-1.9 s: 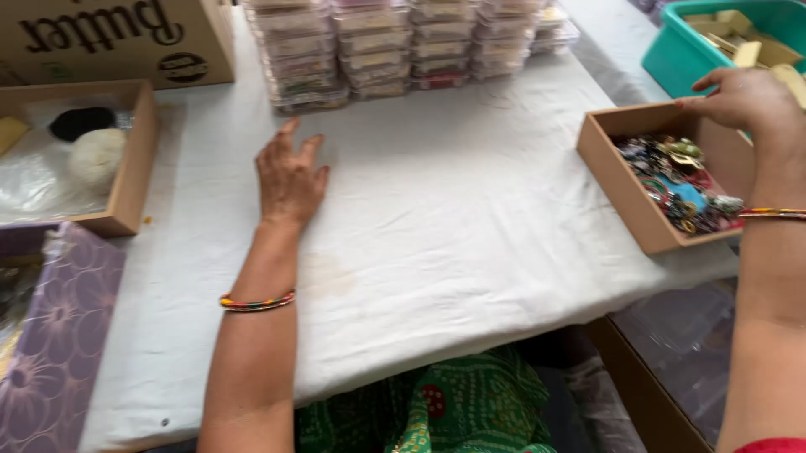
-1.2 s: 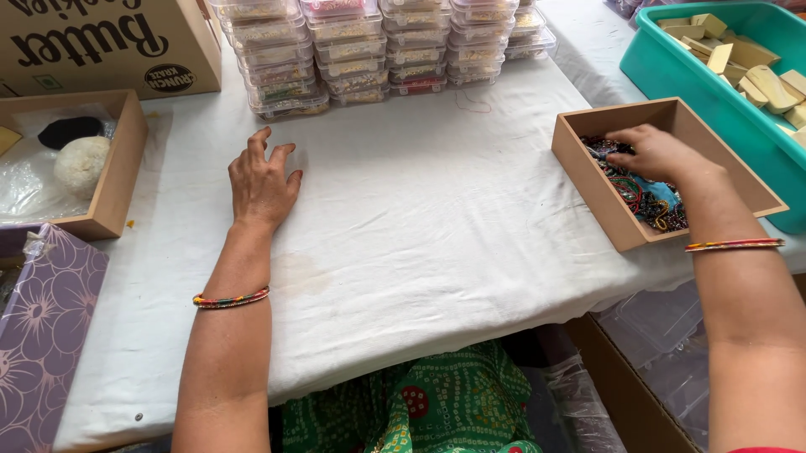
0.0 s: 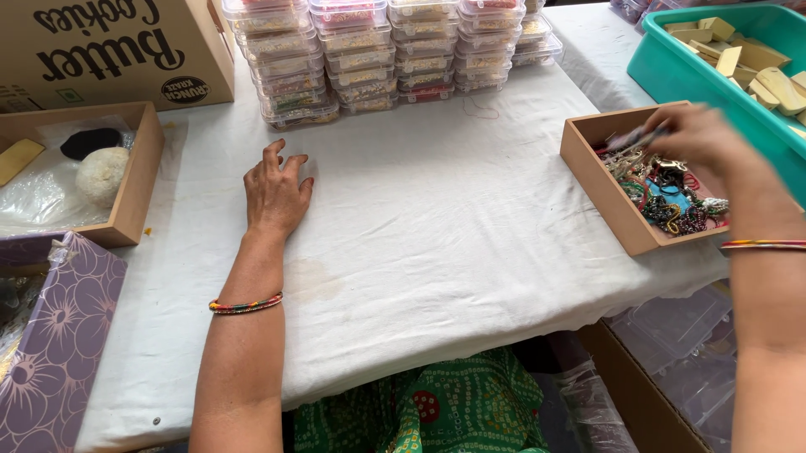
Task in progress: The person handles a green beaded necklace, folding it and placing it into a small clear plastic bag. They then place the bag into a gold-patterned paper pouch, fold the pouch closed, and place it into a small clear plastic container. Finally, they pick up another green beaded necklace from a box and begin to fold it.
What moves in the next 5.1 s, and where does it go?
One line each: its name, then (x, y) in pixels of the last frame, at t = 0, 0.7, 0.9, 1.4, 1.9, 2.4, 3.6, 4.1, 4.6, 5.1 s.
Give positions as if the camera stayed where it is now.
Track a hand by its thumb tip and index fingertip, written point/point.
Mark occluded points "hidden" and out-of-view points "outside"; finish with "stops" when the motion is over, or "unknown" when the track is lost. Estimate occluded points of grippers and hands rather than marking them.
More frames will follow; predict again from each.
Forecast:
green beaded necklace: hidden hidden hidden (667, 123) (473, 93) (357, 196) (347, 174) stops
dark necklace with silver pendant: (632, 140) (696, 170) hidden hidden hidden hidden hidden hidden hidden hidden
left hand: (308, 185)/(303, 161) (311, 183)/(306, 162) (312, 182)/(307, 162) (313, 183)/(309, 163) (332, 156)/(328, 143) (327, 153)/(322, 141) (329, 158)/(320, 152) (344, 161)/(338, 160) (343, 154)/(335, 170) (341, 154)/(338, 170)
right hand: (648, 152)/(647, 132) (711, 112)/(723, 110) (667, 157)/(678, 150) (710, 86)/(709, 105) outside (346, 164)/(346, 159) (355, 160)/(358, 160) (352, 162)/(349, 163) stops

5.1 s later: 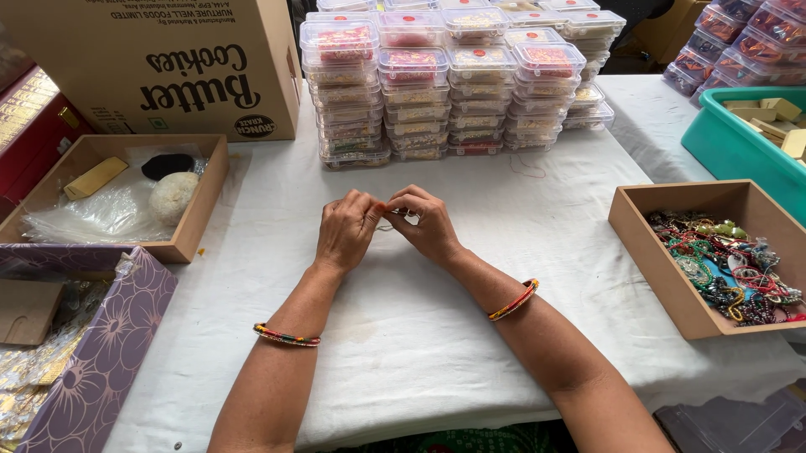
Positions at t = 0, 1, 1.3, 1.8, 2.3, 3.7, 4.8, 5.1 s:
green beaded necklace: (387, 219) (394, 184) (399, 191) (389, 203) (395, 200) (384, 187) (389, 183) (395, 198)
left hand: (381, 203)/(377, 218) (271, 183)/(265, 187) (275, 194)/(259, 193) (377, 211)/(363, 177) (363, 218)/(330, 190) (261, 201)/(264, 197) (259, 200)/(262, 190) (277, 213)/(274, 199)
right hand: (385, 214)/(385, 209) (515, 170)/(522, 163) (523, 173)/(530, 167) (387, 219)/(390, 184) (427, 201)/(448, 172) (505, 175)/(499, 173) (529, 161)/(529, 156) (520, 165)/(532, 166)

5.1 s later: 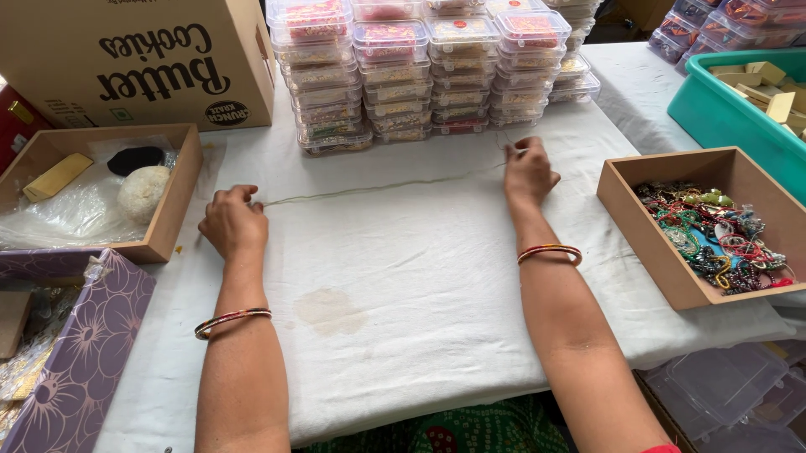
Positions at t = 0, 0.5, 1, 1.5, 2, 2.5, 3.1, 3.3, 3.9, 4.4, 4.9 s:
green beaded necklace: (380, 186) (378, 184) (374, 186) (376, 179) (382, 181) (374, 185) (391, 183) (392, 182) (409, 173) (409, 191) (410, 193)
left hand: (255, 207)/(252, 192) (337, 207)/(314, 180) (256, 208)/(262, 203) (251, 203)/(255, 197) (255, 197)/(262, 197) (342, 211)/(333, 184) (325, 208)/(314, 187) (322, 205)/(321, 202) (353, 191)/(352, 208) (353, 181)/(354, 169) (358, 190)/(361, 181)
right hand: (508, 146)/(520, 147) (397, 195)/(415, 163) (485, 173)/(475, 162) (505, 161)/(496, 159) (509, 168)/(504, 160) (376, 211)/(383, 176) (466, 159)/(501, 148) (406, 177)/(418, 145) (369, 188)/(373, 188) (353, 215)/(360, 212) (361, 201)/(367, 199)

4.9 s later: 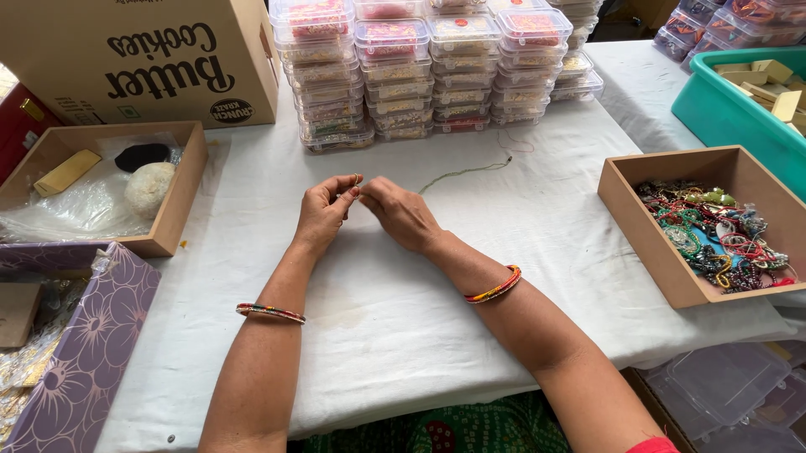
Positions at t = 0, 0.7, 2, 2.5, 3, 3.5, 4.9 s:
green beaded necklace: (409, 191) (376, 191) (364, 183) (346, 177) (364, 190) (362, 185) (351, 186)
left hand: (358, 188)/(361, 179) (369, 197)/(379, 195) (359, 180)/(370, 190) (348, 180)/(347, 168) (361, 185)/(370, 197) (358, 184)/(370, 184) (341, 171)/(354, 188)
right hand: (360, 199)/(366, 196) (373, 181)/(376, 188) (371, 182)/(375, 190) (353, 206)/(364, 206) (370, 183)/(374, 185) stops

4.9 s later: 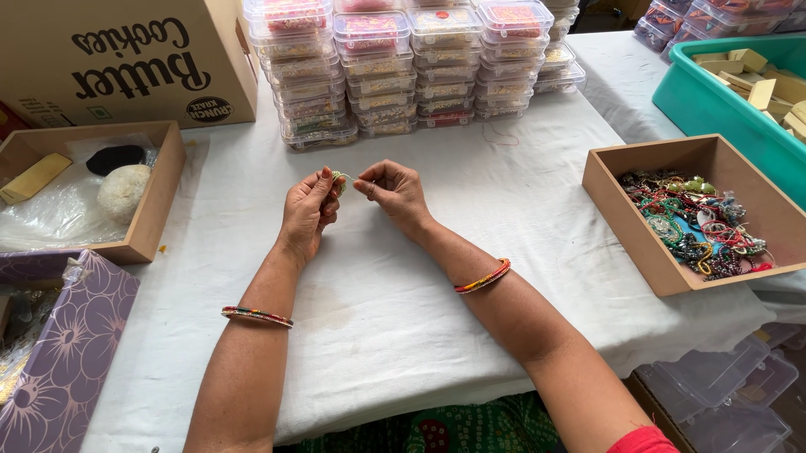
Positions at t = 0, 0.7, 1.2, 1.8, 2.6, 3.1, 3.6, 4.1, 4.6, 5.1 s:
green beaded necklace: (338, 182) (340, 179) (335, 173) (361, 203) (340, 177) (351, 186) (345, 187) (342, 193) stops
left hand: (327, 167)/(341, 184) (338, 175)/(346, 181) (329, 172)/(340, 170) (358, 190)/(365, 210) (346, 181)/(349, 178) (350, 190)/(355, 187) (340, 183)/(349, 189) (344, 191)/(355, 192) (342, 193)/(353, 198) (344, 193)/(347, 196)
right hand: (356, 183)/(361, 180) (349, 196)/(350, 191) (350, 201)/(352, 196) (379, 164)/(380, 160) (357, 201)/(360, 197) (356, 207)/(357, 200) (349, 203)/(350, 199) (350, 203)/(337, 185) (350, 202)/(345, 185) (347, 203)/(345, 190)

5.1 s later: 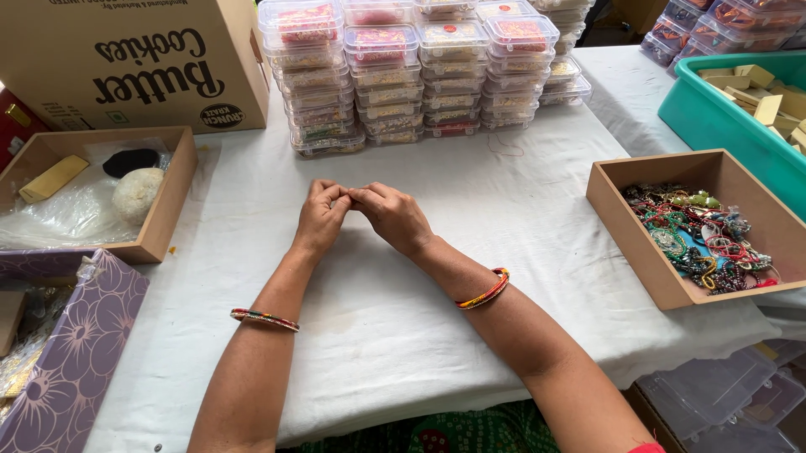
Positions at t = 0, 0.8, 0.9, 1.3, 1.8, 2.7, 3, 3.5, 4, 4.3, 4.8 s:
green beaded necklace: (346, 195) (357, 197) (358, 197) (352, 201) (354, 202) (355, 219) stops
small clear plastic bag: hidden hidden hidden hidden hidden hidden hidden (11, 236) (20, 236) outside (111, 97)
left hand: (349, 195)/(353, 198) (361, 199)/(359, 190) (357, 196)/(358, 190) (352, 197)/(355, 193) (354, 200)/(356, 196) (93, 173)/(64, 162) (119, 222)/(53, 213) (91, 237)/(83, 228) (89, 211)/(88, 220) (73, 208)/(78, 201) (79, 114)/(81, 112)
right hand: (352, 204)/(350, 192) (364, 193)/(367, 191) (361, 193)/(365, 193) (355, 201)/(358, 195) (357, 206)/(355, 199) (360, 218)/(357, 213) (359, 216)/(359, 211) (360, 219)/(359, 215) stops

